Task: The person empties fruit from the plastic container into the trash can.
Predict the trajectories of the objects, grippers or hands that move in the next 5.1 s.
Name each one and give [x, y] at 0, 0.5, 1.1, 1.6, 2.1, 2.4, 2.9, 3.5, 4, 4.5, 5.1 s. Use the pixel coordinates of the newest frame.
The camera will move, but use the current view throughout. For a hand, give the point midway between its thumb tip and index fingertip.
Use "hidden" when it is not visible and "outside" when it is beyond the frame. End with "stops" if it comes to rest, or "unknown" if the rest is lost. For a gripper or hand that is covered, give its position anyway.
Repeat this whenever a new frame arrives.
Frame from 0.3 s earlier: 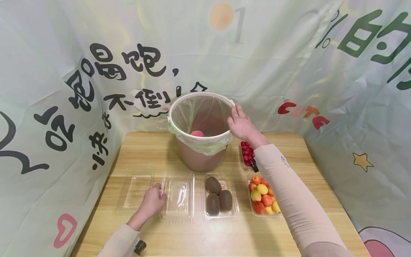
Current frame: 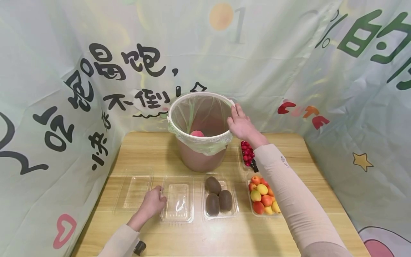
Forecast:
clear plastic kiwi container: [220, 196] [220, 196] [220, 196] [220, 196] [220, 196] [220, 196] [220, 196] [219, 194] [215, 193] [212, 183] [208, 173]
three brown kiwis: [217, 196] [217, 196] [217, 196] [217, 196] [217, 196] [217, 196] [218, 196] [216, 194] [212, 195] [210, 186] [206, 177]
left hand: [166, 195] [164, 192] [173, 185] [201, 186] [204, 188] [205, 190] [208, 190] [208, 190] [203, 187] [199, 177] [194, 165]

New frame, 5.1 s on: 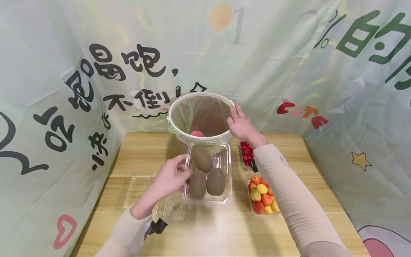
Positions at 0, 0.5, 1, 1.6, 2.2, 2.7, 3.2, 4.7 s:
clear plastic kiwi container: [208, 173] [207, 157] [203, 137] [202, 121] [197, 104] [196, 105] [195, 101] [193, 97]
three brown kiwis: [205, 176] [204, 161] [201, 140] [199, 124] [195, 108] [194, 107] [194, 105] [191, 112]
left hand: [193, 165] [192, 149] [189, 131] [186, 117] [182, 103] [181, 100] [181, 100] [177, 97]

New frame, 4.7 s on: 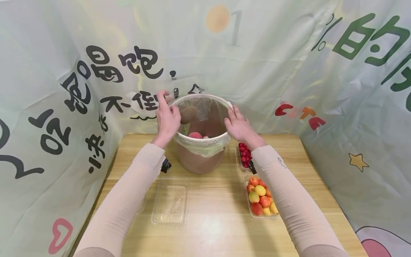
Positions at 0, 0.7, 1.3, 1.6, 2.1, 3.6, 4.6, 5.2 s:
clear plastic kiwi container: [190, 99] [190, 98] [189, 99] [189, 98] [192, 101] [205, 134] [212, 170] [214, 186]
left hand: [174, 98] [174, 97] [174, 96] [174, 97] [178, 98] [191, 129] [196, 162] [202, 179]

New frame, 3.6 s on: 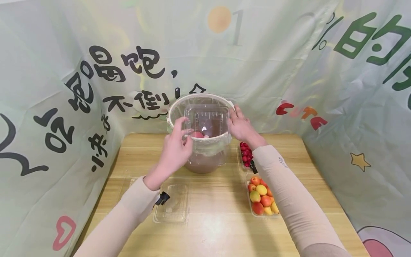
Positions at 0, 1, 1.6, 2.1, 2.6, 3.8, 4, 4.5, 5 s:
clear plastic kiwi container: [206, 133] [213, 169] [216, 185] [220, 197] [219, 205] stops
left hand: [192, 128] [197, 161] [203, 178] [208, 190] [208, 197] [175, 141] [168, 114] [182, 106] [183, 107]

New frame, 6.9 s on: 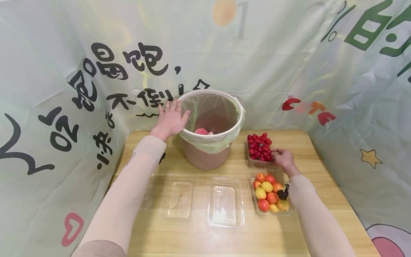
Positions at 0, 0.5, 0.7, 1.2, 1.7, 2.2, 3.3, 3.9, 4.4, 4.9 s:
clear plastic cherry container: [260, 150] [264, 137] [266, 131] [266, 118] [262, 106] [244, 96] [221, 92] [218, 91] [216, 90] [216, 88]
pile of red cherries and berries: [260, 148] [264, 135] [265, 129] [266, 116] [261, 104] [243, 94] [221, 92] [217, 92] stops
right hand: [278, 153] [282, 140] [284, 133] [286, 119] [281, 107] [263, 99] [242, 95] [239, 92] stops

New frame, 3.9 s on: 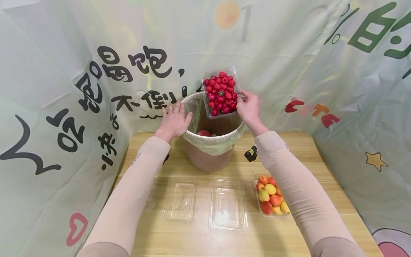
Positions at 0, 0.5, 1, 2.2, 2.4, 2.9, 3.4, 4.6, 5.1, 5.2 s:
clear plastic cherry container: [222, 93] [219, 92] [219, 90] [217, 86] [217, 86] [217, 86] [216, 85] [217, 79] stops
right hand: [242, 94] [240, 93] [241, 91] [240, 88] [239, 88] [239, 88] stops

